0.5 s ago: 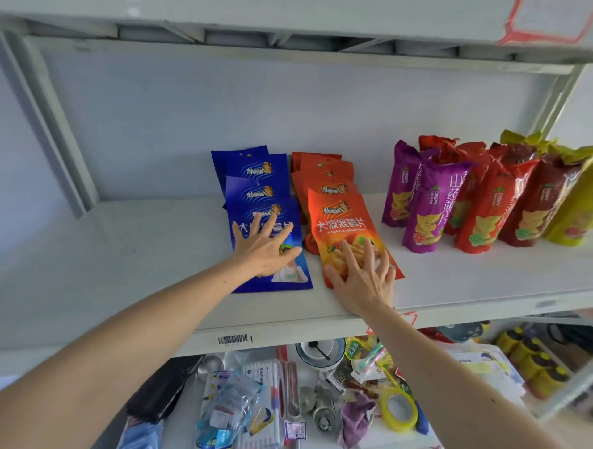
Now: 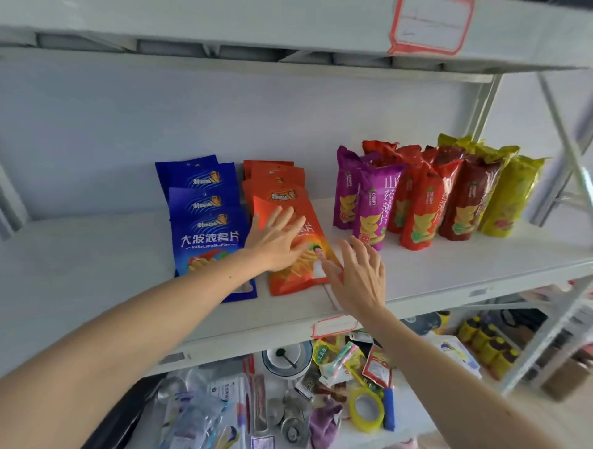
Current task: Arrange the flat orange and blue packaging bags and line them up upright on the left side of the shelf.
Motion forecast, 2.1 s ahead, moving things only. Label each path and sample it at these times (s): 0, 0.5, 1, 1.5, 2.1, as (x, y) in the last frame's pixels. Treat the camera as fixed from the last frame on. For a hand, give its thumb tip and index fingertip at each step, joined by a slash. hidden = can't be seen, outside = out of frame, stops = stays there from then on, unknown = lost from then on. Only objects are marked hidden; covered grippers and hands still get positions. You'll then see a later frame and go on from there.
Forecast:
left hand: (311, 240)/(304, 214) (346, 274)/(331, 245) (389, 252)/(357, 218) (394, 241)/(347, 223) (386, 249)/(349, 233)
right hand: (326, 259)/(340, 240) (370, 278)/(374, 268) (415, 261)/(429, 248) (407, 244)/(434, 227) (409, 247)/(435, 227)

